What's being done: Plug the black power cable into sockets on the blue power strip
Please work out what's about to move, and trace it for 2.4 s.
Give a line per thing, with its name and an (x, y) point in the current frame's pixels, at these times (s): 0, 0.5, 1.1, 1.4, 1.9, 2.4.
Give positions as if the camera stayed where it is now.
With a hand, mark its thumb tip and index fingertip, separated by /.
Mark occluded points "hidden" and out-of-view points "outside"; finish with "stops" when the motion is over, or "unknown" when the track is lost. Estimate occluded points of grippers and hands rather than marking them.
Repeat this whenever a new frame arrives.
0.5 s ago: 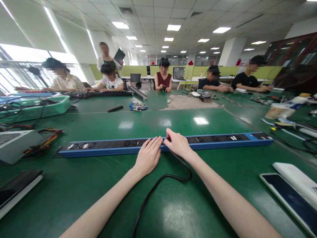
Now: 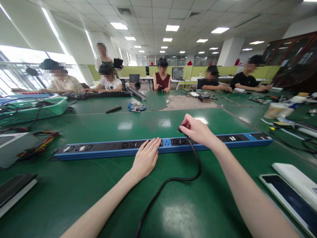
black power cable: (182, 179) (193, 185) (192, 187) (191, 187) (191, 187) (225, 182)
right hand: (182, 128)/(184, 126) (192, 138)/(194, 136) (192, 140)/(193, 138) (192, 140)/(194, 137) (194, 136)/(196, 135) (224, 127)/(224, 124)

